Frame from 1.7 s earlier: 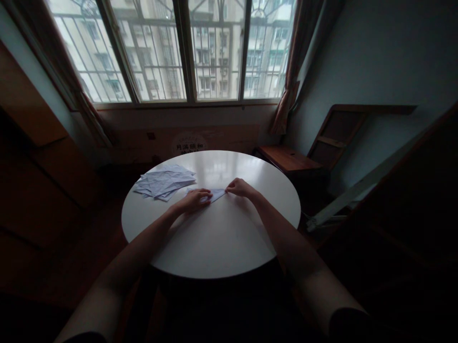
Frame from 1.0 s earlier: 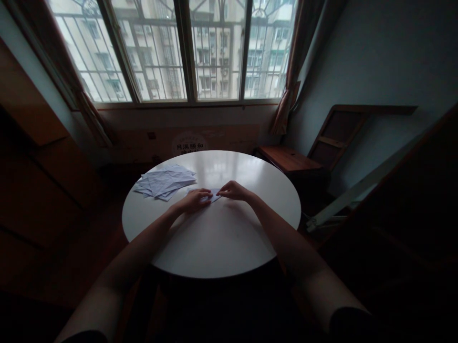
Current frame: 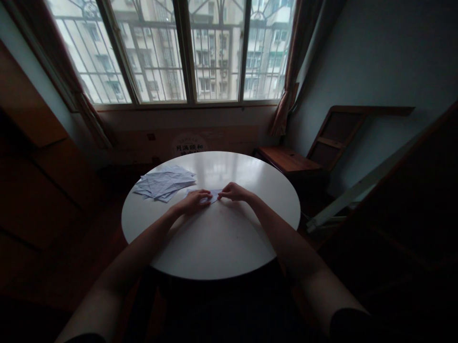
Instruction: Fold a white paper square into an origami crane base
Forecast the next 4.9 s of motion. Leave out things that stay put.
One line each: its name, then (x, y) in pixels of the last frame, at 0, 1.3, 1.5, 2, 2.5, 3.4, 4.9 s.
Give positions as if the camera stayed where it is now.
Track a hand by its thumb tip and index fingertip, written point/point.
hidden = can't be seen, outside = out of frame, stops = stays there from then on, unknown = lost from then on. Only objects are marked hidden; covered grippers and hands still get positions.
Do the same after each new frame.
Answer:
right hand: (217, 195)/(219, 199) (222, 192)/(223, 196) (228, 189)/(228, 192) (229, 185)/(230, 189) (224, 191)/(225, 195) stops

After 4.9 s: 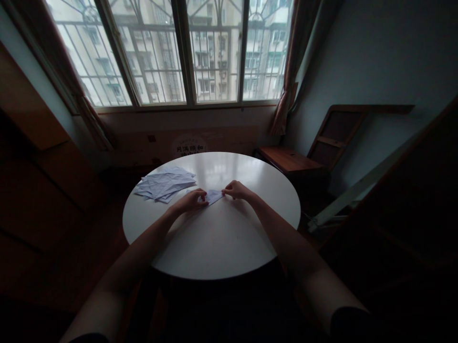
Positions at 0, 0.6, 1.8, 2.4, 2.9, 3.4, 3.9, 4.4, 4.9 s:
right hand: (224, 192)/(224, 196) (224, 192)/(224, 196) (224, 192)/(224, 196) (223, 192)/(223, 197) (216, 196)/(218, 198) (223, 192)/(223, 196) (228, 189)/(229, 193) (232, 187)/(233, 190) (220, 194)/(221, 197)

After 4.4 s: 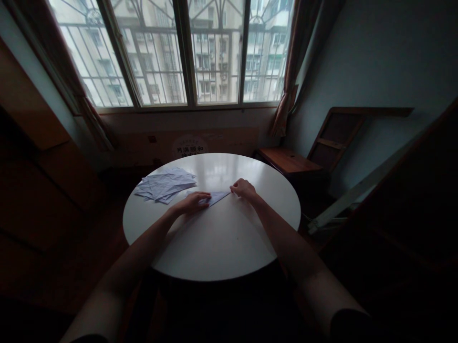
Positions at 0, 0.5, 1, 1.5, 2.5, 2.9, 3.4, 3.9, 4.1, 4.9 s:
right hand: (232, 189)/(233, 192) (220, 195)/(221, 198) (228, 190)/(229, 194) (223, 190)/(225, 194) (231, 189)/(232, 194) (217, 198)/(219, 201) (226, 192)/(226, 196) (224, 187)/(224, 192) (214, 196)/(217, 199) (220, 193)/(220, 198)

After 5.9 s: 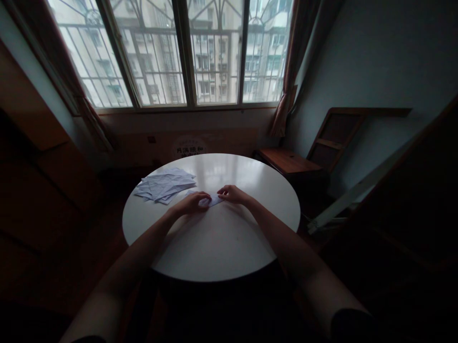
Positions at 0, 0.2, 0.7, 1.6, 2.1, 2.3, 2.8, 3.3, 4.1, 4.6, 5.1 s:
folded white paper square: (213, 199) (213, 200) (213, 201) (213, 202) (212, 199) (211, 198) (210, 190) (200, 188) (215, 195) stops
left hand: (207, 208)/(212, 201) (208, 209)/(212, 201) (209, 209)/(213, 201) (210, 210)/(213, 200) (210, 205)/(213, 199) (211, 207)/(213, 199) (208, 193)/(205, 199) (193, 179)/(185, 169) (205, 199)/(204, 194) (208, 202)/(209, 198) (212, 208)/(214, 201)
right hand: (219, 197)/(217, 196) (219, 198)/(216, 196) (218, 197)/(216, 196) (215, 196)/(213, 194) (219, 202)/(213, 197) (217, 197)/(214, 196) (214, 198)/(215, 195) (215, 198)/(217, 199) (228, 186)/(226, 183) (224, 193)/(222, 192) (224, 184)/(226, 191)

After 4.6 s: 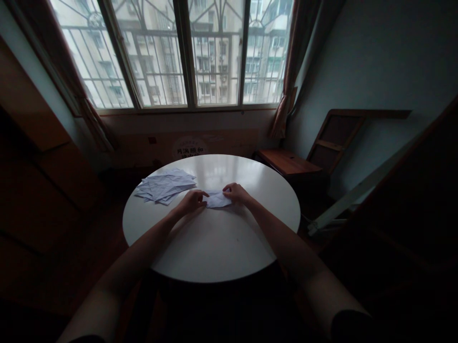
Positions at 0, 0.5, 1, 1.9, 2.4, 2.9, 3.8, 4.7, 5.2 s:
left hand: (208, 203)/(209, 199) (212, 208)/(214, 202) (211, 208)/(213, 200) (211, 206)/(212, 202) (209, 205)/(210, 203) (209, 204)/(210, 203) (206, 203)/(210, 186) (208, 205)/(212, 200) (207, 204)/(210, 201)
right hand: (224, 194)/(223, 193) (224, 185)/(226, 192) (223, 190)/(226, 197) (221, 201)/(216, 199) (221, 201)/(217, 200) (224, 200)/(220, 199) (225, 194)/(222, 191) (220, 200)/(219, 197) (220, 200)/(218, 197)

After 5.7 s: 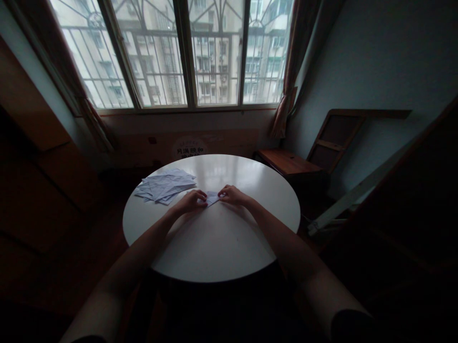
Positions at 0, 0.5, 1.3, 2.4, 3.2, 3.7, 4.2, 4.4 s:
left hand: (208, 205)/(207, 203) (208, 204)/(209, 200) (209, 206)/(210, 203) (208, 206)/(209, 204) (207, 205)/(211, 191) (210, 203)/(206, 206) stops

